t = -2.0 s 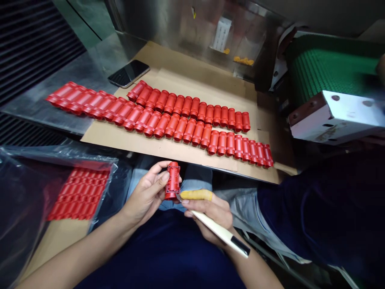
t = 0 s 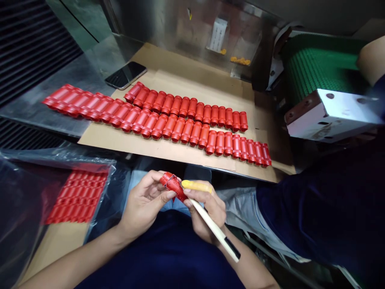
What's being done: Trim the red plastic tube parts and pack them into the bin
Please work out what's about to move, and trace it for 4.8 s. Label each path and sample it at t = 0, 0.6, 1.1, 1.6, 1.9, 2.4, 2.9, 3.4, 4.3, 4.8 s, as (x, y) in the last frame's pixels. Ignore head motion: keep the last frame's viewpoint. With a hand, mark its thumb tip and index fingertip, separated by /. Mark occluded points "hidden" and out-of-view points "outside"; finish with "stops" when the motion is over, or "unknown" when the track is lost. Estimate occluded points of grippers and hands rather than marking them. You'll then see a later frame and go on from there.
red plastic tube part: (174, 186) (174, 186) (173, 186) (173, 199) (166, 188) (165, 183) (163, 184) (161, 185) (171, 184) (167, 182)
cream utility knife: (212, 226) (211, 225) (208, 227) (224, 185) (216, 193) (215, 223) (214, 225) (216, 223) (217, 187) (199, 192)
left hand: (178, 189)/(172, 184) (177, 191)/(172, 185) (176, 191)/(172, 185) (175, 184)/(182, 177) (170, 194)/(175, 176) (174, 189)/(173, 180) (172, 189)/(172, 181) (170, 188)/(170, 180) (175, 186)/(172, 163) (172, 187)/(166, 167)
right hand: (188, 201)/(184, 193) (187, 201)/(183, 193) (187, 200)/(182, 195) (196, 182)/(195, 183) (188, 187)/(189, 193) (188, 205)/(185, 194) (187, 206)/(183, 196) (189, 206)/(188, 198) (195, 186)/(194, 184) (197, 195)/(190, 198)

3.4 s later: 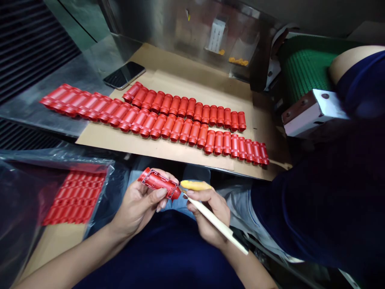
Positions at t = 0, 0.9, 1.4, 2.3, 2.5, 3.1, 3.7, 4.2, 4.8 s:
red plastic tube part: (160, 184) (170, 184) (165, 181) (168, 185) (166, 185) (166, 183) (167, 184) (172, 191) (172, 191)
cream utility knife: (215, 222) (215, 186) (198, 191) (217, 213) (217, 222) (210, 232) (232, 231) (209, 222) (210, 224)
left hand: (168, 187)/(169, 179) (174, 185)/(170, 163) (170, 187)/(165, 166) (167, 184)/(165, 168) (165, 179)/(168, 165) (165, 177)/(170, 164) (166, 179)/(171, 167) (175, 194)/(172, 178) (176, 196)/(172, 180)
right hand: (188, 205)/(187, 197) (194, 185)/(193, 183) (196, 194)/(188, 197) (191, 202)/(188, 194) (189, 209)/(185, 203) (179, 218)/(174, 206) (196, 211)/(190, 203) (186, 202)/(180, 193) (185, 202)/(180, 192)

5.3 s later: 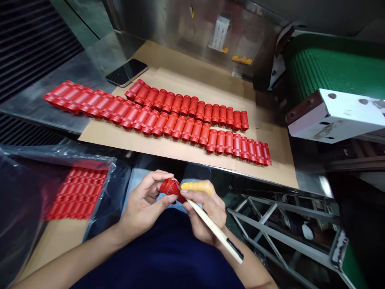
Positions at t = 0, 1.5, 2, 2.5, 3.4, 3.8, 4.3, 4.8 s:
red plastic tube part: (173, 189) (176, 192) (177, 191) (177, 191) (175, 190) (177, 191) (176, 196) (174, 195)
cream utility knife: (213, 227) (215, 189) (231, 198) (218, 221) (210, 230) (221, 220) (216, 194) (224, 217)
left hand: (176, 193)/(173, 178) (171, 182)/(174, 171) (171, 184)/(174, 170) (176, 193)/(175, 174) (174, 192)/(173, 174) (176, 191)/(174, 173) (176, 202)/(180, 184) (171, 193)/(172, 173)
right hand: (188, 205)/(183, 193) (208, 190)/(203, 186) (208, 198)/(203, 193) (191, 202)/(187, 190) (185, 209)/(181, 195) (194, 200)/(188, 192) (184, 192)/(182, 196) (193, 188)/(190, 192)

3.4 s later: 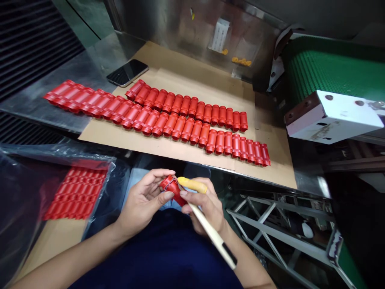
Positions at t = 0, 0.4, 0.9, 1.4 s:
cream utility knife: (209, 229) (219, 219) (215, 193) (223, 216)
left hand: (173, 191)/(173, 173) (175, 191)/(174, 173) (175, 201)/(180, 184) (170, 192)/(172, 172)
right hand: (184, 208)/(180, 194) (193, 198)/(188, 191) (183, 191)/(181, 195) (192, 188)/(189, 191)

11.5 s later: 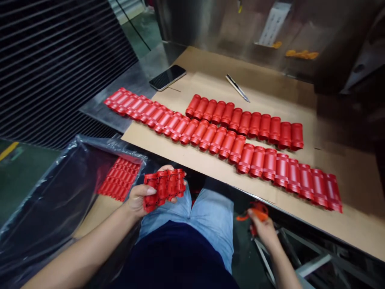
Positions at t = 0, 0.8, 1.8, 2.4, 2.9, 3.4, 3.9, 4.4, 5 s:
bunch of red plastic tube parts: (164, 187) (111, 193) (100, 193) (98, 192) (97, 192) (88, 196) (108, 193) (122, 198) (126, 201)
orange air blow gun: (257, 215) (163, 216) (158, 212) (148, 226) (142, 243) (172, 214) (184, 195) hidden hidden
left hand: (154, 191)/(173, 172) (104, 205)/(121, 173) (82, 206)/(107, 172) (81, 202)/(103, 171) (79, 202)/(104, 173) (61, 208)/(95, 174) (85, 204)/(115, 174) (108, 208)/(132, 179) (122, 221)/(138, 182)
right hand: (240, 210)/(245, 227) (149, 225)/(166, 237) (146, 225)/(164, 235) (137, 239)/(156, 245) (134, 248)/(155, 254) (158, 224)/(179, 233) (181, 198)/(186, 198) (131, 205)/(125, 203) (127, 202)/(126, 205)

